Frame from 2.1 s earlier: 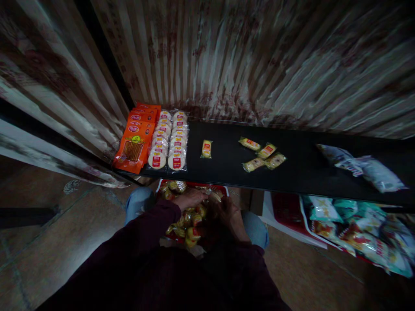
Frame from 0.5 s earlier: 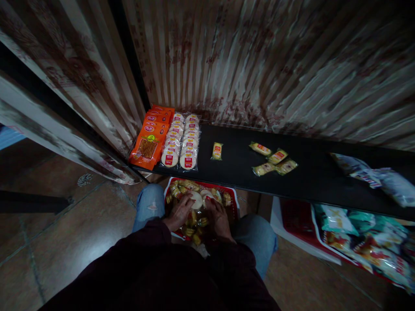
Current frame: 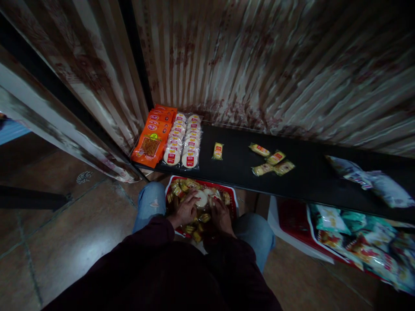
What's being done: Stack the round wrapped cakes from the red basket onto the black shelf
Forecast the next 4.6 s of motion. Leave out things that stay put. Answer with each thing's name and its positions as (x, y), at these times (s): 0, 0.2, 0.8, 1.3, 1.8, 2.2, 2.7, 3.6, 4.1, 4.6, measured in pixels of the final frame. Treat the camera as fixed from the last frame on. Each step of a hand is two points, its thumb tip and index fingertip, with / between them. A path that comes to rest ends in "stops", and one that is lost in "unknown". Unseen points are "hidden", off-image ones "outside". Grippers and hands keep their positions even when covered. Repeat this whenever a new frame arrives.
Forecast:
round white wrapped cake with red label: (201, 199) (199, 199) (194, 199) (198, 192) (199, 198) (199, 197) (202, 200) (203, 195) (204, 193) (207, 189)
left hand: (192, 210)/(201, 201) (192, 208)/(198, 202) (186, 203)/(190, 195) (192, 194)/(194, 190) (193, 191)/(194, 191) (192, 195)/(190, 194) (198, 203)/(195, 201) (198, 199)/(196, 196) (198, 198)/(196, 196) (201, 197)/(200, 190)
right hand: (215, 207)/(210, 199) (214, 207)/(211, 199) (197, 204)/(195, 197) (205, 193)/(201, 191) (210, 192)/(203, 190) (207, 200)/(210, 194) (211, 197)/(210, 193) (208, 197)/(208, 194) (208, 197)/(209, 192) unknown

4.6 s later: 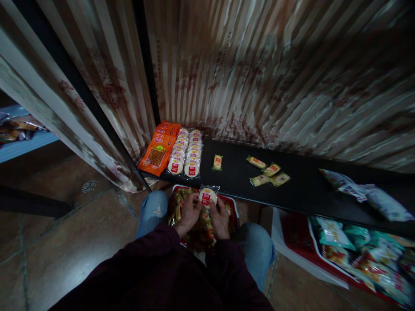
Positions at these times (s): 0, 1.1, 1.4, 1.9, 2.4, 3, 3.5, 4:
round white wrapped cake with red label: (207, 197) (201, 197) (205, 197) (213, 195) (215, 194) (213, 171) (214, 161) (215, 156)
left hand: (201, 204)/(201, 198) (195, 194)/(204, 197) (202, 197)/(206, 197) (208, 198)/(210, 195) (209, 198)/(210, 190) (206, 178)/(206, 172) (208, 168)/(209, 161) (211, 165)/(212, 158)

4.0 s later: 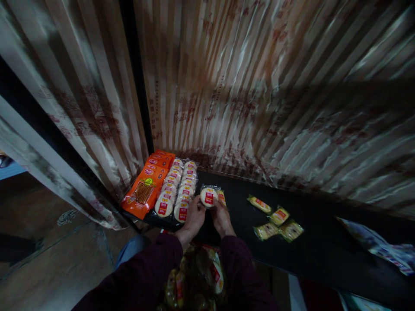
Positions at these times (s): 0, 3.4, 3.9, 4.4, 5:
round white wrapped cake with red label: (209, 196) hidden (203, 172) stops

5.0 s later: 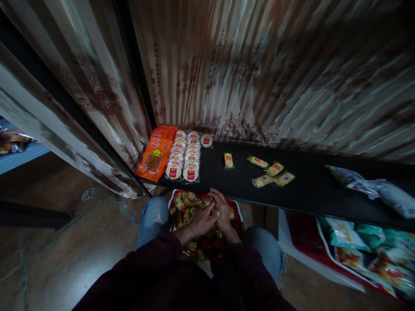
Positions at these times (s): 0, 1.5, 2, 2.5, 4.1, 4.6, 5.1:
left hand: (217, 212)/(217, 202) (199, 216)/(200, 205) unknown
right hand: (214, 204)/(207, 195) (206, 218)/(206, 210) (210, 214)/(210, 208) (212, 215)/(215, 208) unknown

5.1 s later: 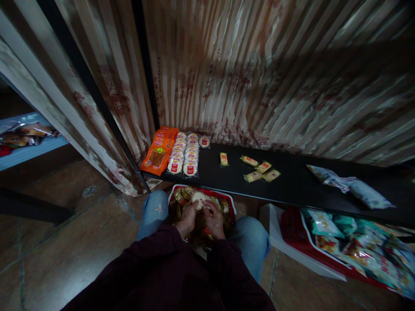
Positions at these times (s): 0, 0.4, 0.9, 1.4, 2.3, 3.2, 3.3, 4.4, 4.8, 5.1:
round white wrapped cake with red label: (198, 200) (200, 201) (203, 201) (206, 202) (209, 200) (212, 180) (213, 178) (211, 160) (211, 154) (210, 152)
left hand: (199, 201)/(198, 200) (199, 202)/(198, 201) (197, 198)/(200, 202) (202, 203)/(205, 202) (204, 203)/(201, 201) (205, 186)/(204, 183) (204, 184)/(204, 181) (207, 170)/(209, 163) (209, 166)/(210, 157) (210, 164)/(208, 155)

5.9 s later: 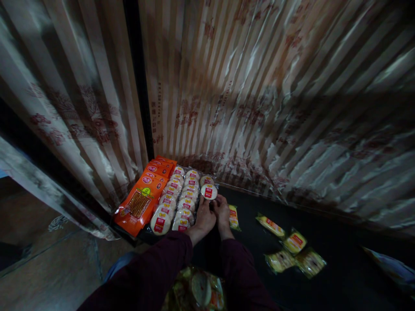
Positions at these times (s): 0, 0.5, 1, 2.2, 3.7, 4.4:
right hand: (214, 200)/(215, 196) (213, 199)/(214, 196) (213, 200)/(214, 195) (215, 209)/(215, 202) (206, 298)/(205, 269) (209, 292)/(205, 282)

